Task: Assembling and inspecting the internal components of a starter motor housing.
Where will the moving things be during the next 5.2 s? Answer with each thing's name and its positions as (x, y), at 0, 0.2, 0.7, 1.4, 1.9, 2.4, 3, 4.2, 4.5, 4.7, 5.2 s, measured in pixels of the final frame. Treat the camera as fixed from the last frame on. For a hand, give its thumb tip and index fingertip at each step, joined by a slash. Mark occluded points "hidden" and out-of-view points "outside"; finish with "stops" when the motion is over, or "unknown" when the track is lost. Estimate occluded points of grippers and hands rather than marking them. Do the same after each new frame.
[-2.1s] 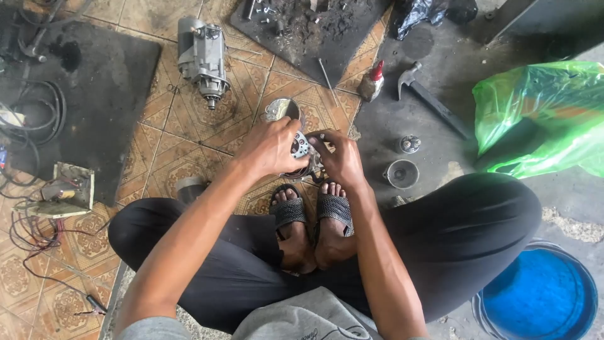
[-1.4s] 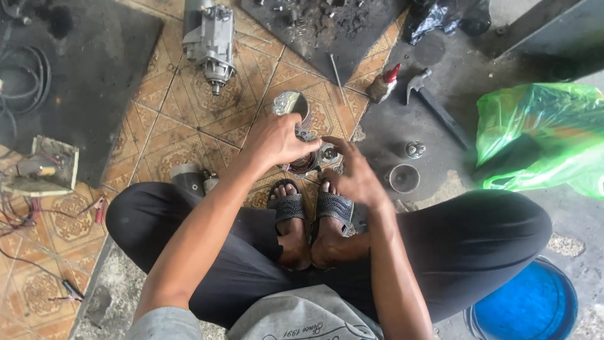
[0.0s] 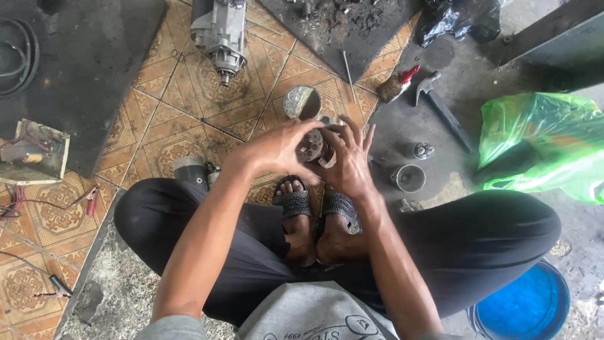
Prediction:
round perforated brush holder plate: (310, 144) (310, 147) (302, 145) (298, 153) (299, 150) (304, 152) (308, 154) (305, 155) (305, 156) (306, 155) (310, 156)
dark-handled metal scissors: hidden hidden (363, 153) (362, 148) (326, 170) (327, 169) (330, 174) (321, 181) stops
left hand: (316, 185)/(319, 124) (315, 170)/(304, 133) (312, 164)/(303, 132) (280, 115)/(299, 135) (273, 112)/(296, 134) (282, 114)/(300, 136) (288, 120)/(303, 140) (287, 114)/(299, 138) (288, 117)/(298, 140) (291, 119)/(299, 139) (302, 121)/(314, 132)
right hand: (305, 169)/(319, 132) (312, 173)/(319, 134) (358, 162)/(369, 153) (346, 140)/(359, 142) (314, 167)/(321, 168) (319, 166)/(323, 165) (317, 167)/(319, 168) (319, 175)/(316, 169) (319, 170)/(318, 169) (319, 167)/(318, 166) (325, 169)/(322, 167)

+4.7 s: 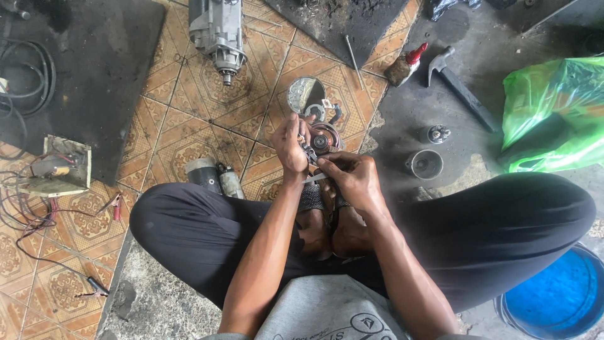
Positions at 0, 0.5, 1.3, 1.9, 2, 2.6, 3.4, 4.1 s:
round perforated brush holder plate: (309, 151) (313, 152) (315, 154) (318, 155) (319, 156) (321, 155) (312, 153) (313, 155)
left hand: (290, 115)/(300, 135) (301, 117)/(315, 127) (298, 116)/(310, 136) (306, 123)/(319, 133) (308, 123)/(320, 134) (311, 126)/(318, 143) (289, 120)/(310, 148) (290, 119)/(308, 146)
right hand: (322, 162)/(321, 161) (329, 164)/(326, 162) (329, 159)/(324, 160) (332, 160)/(328, 161) (331, 159)/(327, 159) (333, 159)/(348, 153) (330, 159)/(339, 153) (330, 162)/(348, 171)

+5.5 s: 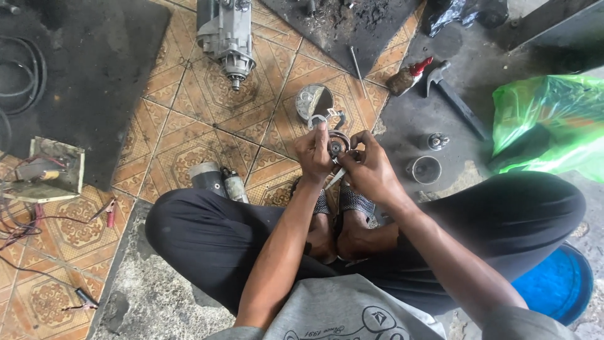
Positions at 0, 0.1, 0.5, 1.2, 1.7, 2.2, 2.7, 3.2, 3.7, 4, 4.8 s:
round perforated brush holder plate: (331, 159) (332, 160) (328, 152) (329, 143) (326, 139) (335, 138) (332, 141) (329, 143) (326, 145) hidden hidden
dark-handled metal scissors: (341, 174) (338, 171) (346, 167) (354, 151) (346, 143) (353, 144) (354, 135) (356, 145) (344, 121) (347, 129) (348, 124)
cylindrical motor housing with cable lug: (336, 145) (336, 145) (336, 145) (335, 144) (327, 150) (330, 154) (326, 154) (329, 155) (323, 151) stops
left hand: (320, 125)/(329, 148) (321, 123)/(330, 149) (318, 121)/(329, 149) (352, 152)/(336, 135) (357, 146)/(345, 125) (360, 150)/(352, 111) (372, 143)/(358, 128) (363, 152)/(359, 129) (352, 130)/(335, 133) (347, 137)/(338, 130) (347, 130)/(343, 130)
right hand: (343, 154)/(351, 146) (346, 158)/(349, 153) (349, 184)/(346, 167) (365, 156)/(348, 136) (338, 159)/(348, 150) (343, 152)/(350, 150) (347, 150)/(351, 152) (348, 152)/(353, 151) (346, 151)/(350, 149) stops

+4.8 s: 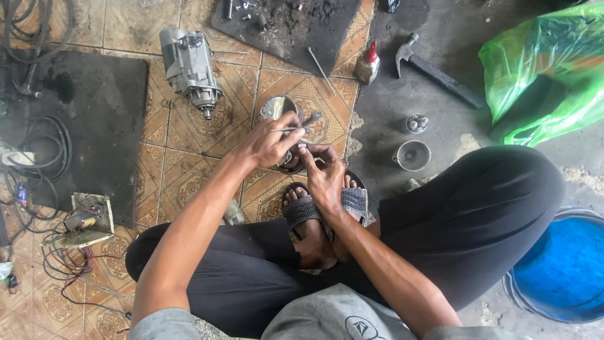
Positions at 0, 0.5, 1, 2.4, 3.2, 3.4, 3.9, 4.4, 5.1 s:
dark-handled metal scissors: (300, 126) (306, 134) (313, 141) (319, 141) (316, 137) (312, 141) (318, 137) (304, 126) (186, 201)
cylindrical motor housing with cable lug: (291, 159) (295, 161) (296, 163) (305, 151) (301, 149) (301, 149) (301, 147) (290, 133) (184, 194)
left hand: (298, 132)/(298, 132) (301, 140)/(300, 136) (305, 146)/(304, 135) (306, 147)/(307, 131) (306, 141)/(309, 127) (307, 144)/(308, 130) (306, 140)/(309, 127) (295, 130)/(298, 106) (181, 203)/(147, 139)
right hand: (299, 150)/(304, 149) (301, 150)/(306, 149) (301, 149)/(306, 147) (308, 149)/(312, 147) (306, 146)/(311, 145) (308, 147)/(313, 148) (308, 143)/(312, 145) (300, 136)/(309, 140) (202, 208)/(207, 182)

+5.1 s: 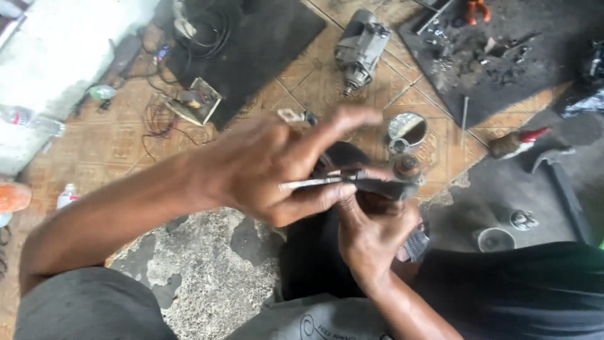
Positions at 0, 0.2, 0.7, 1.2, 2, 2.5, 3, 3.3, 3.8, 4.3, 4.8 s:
round perforated brush holder plate: hidden hidden (302, 198) (284, 197) (310, 209) (302, 200) (304, 201) (296, 209) (308, 210) hidden hidden
dark-handled metal scissors: (351, 179) (335, 212) (334, 217) (329, 200) (353, 221) (346, 206) (350, 211) (337, 222) (348, 221) (364, 221) (364, 213)
cylindrical motor housing with cable lug: (342, 170) (326, 185) (320, 189) (307, 178) (330, 188) (323, 183) (328, 184) (327, 184) (332, 187) stops
left hand: (343, 177)/(366, 117) (331, 202)/(354, 158) (329, 220)/(318, 176) (325, 210)/(291, 178) (348, 229)/(314, 201) (356, 217)/(298, 168) (352, 210)/(314, 172) (341, 227)/(302, 180) (348, 227)/(307, 193) (354, 243)/(320, 202) (340, 229)/(304, 207)
right hand: (337, 187)/(354, 171) (321, 207)/(335, 199) (325, 215)/(345, 197) (333, 202)/(348, 197) (361, 210)/(350, 209) (355, 206)/(362, 207) (353, 204)/(367, 201) (358, 204)/(370, 200) (370, 206)/(366, 214) (363, 203)/(361, 207) (345, 212)/(352, 210)

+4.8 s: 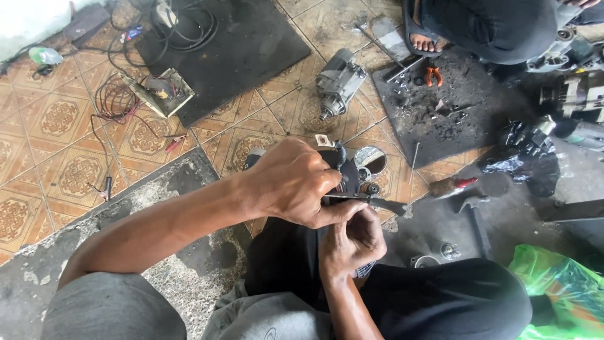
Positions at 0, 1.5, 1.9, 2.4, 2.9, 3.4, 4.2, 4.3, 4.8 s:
round perforated brush holder plate: hidden (316, 200) (316, 197) (305, 189) (301, 191) (297, 198) (310, 194) (309, 189) (315, 188)
dark-handled metal scissors: (370, 200) (358, 193) (357, 195) (345, 194) (344, 195) (337, 209) (348, 192) (353, 187) (363, 180)
cylindrical motor housing with cable lug: (341, 181) (330, 187) (329, 187) (319, 181) (317, 181) (313, 185) (324, 184) (324, 183) (334, 187)
left hand: (352, 208)/(314, 190) (337, 221)/(373, 167) (332, 234)/(352, 162) (325, 204)/(298, 144) (332, 210)/(310, 145) (314, 211)/(316, 168) (324, 215)/(306, 152) (323, 212)/(287, 154) (330, 211)/(366, 187)
right hand: (342, 204)/(345, 205) (334, 207)/(344, 202) (337, 209)/(347, 203) (332, 206)/(341, 206) (342, 212)/(343, 205) (324, 206)/(331, 193) (339, 196)/(347, 189) (341, 191)/(348, 183) (350, 189)/(352, 188)

